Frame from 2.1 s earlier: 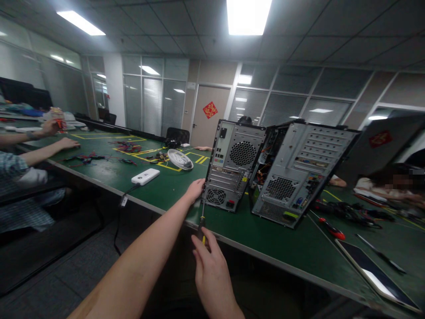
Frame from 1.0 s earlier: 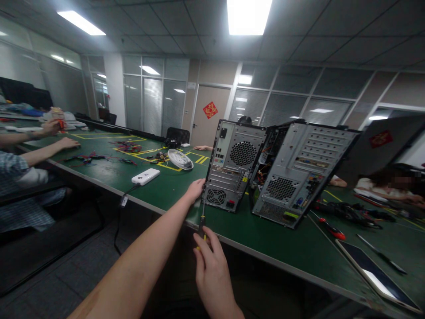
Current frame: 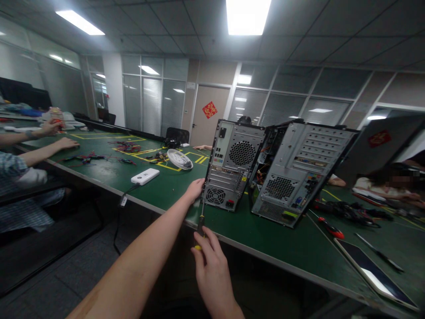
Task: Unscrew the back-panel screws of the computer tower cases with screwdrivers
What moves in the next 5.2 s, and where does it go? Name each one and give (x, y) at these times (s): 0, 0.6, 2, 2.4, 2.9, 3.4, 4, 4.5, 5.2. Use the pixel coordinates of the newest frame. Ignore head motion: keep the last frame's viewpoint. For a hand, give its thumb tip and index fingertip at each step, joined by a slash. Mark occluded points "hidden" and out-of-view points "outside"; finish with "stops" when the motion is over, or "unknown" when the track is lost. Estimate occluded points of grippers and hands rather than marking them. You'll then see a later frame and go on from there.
right hand: (199, 248)/(192, 233) (199, 246)/(195, 235) (202, 251)/(192, 235) (201, 249)/(192, 235) (201, 247)/(194, 234) (201, 249)/(193, 232) (200, 245)/(196, 230) (201, 240)/(198, 228) (198, 233)/(194, 229)

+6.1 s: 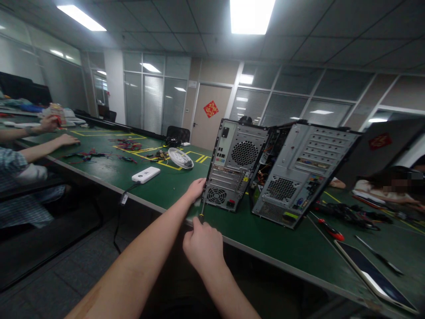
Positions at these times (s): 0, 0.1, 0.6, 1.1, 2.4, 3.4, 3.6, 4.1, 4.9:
yellow and black screwdriver: (201, 215) (201, 215) (202, 215) (200, 220) (203, 214) (204, 215) (202, 212) (203, 212) (209, 220)
right hand: (194, 233)/(193, 229) (194, 232)/(193, 229) (195, 229)/(192, 227) (195, 231)/(193, 223) (197, 228)/(193, 226) (199, 228)/(195, 227) (197, 226)/(193, 225) (199, 224)/(193, 221) (206, 229)/(198, 225)

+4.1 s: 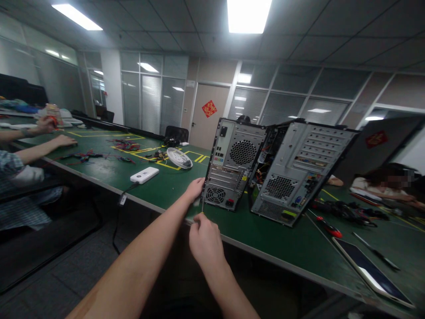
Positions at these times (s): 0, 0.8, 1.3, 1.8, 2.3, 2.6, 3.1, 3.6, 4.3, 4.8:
yellow and black screwdriver: (202, 212) (208, 219) (222, 246) (224, 255) (238, 251) (254, 251) (251, 250) stops
left hand: (205, 178)/(210, 182) (204, 178)/(207, 180) (174, 188)/(169, 186) (173, 189)/(173, 189) (212, 205)/(212, 205) (232, 214)/(233, 212) (229, 215)/(231, 214) (230, 216)/(232, 217) stops
right hand: (198, 224)/(192, 221) (205, 229)/(197, 225) (221, 266)/(213, 254) (224, 276)/(215, 262) (239, 267)/(238, 247) (256, 266)/(255, 252) (257, 266)/(254, 251) stops

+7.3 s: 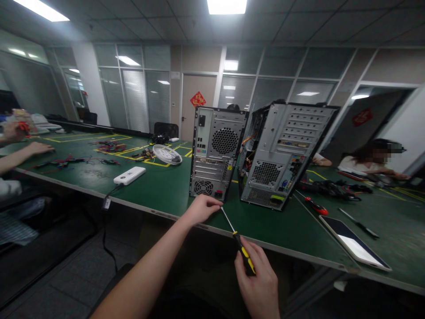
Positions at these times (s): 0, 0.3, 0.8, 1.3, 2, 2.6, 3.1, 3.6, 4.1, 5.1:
yellow and black screwdriver: (236, 237) (236, 237) (237, 237) (233, 237) (232, 235) (231, 230) (229, 226) (231, 224) stops
right hand: (241, 252)/(239, 237) (241, 252)/(239, 238) (241, 252)/(238, 238) (237, 251)/(235, 238) (234, 250)/(232, 237) (233, 242)/(230, 231) (232, 236)/(230, 226) (233, 234)/(231, 224) (234, 232)/(231, 223) (236, 231)/(232, 223)

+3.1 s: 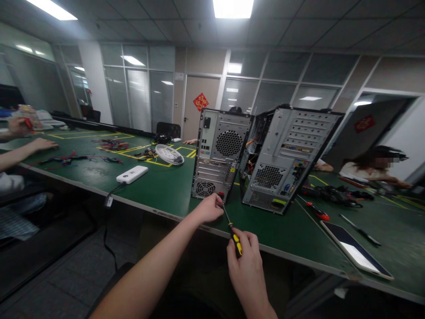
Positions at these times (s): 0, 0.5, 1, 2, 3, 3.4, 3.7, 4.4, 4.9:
left hand: (220, 212)/(221, 204) (222, 211)/(222, 203) (222, 211)/(221, 203) (222, 211)/(222, 203) (221, 211)/(221, 203) (222, 213)/(222, 203) (221, 212)/(221, 203) (220, 209)/(222, 202) (189, 163)/(190, 166)

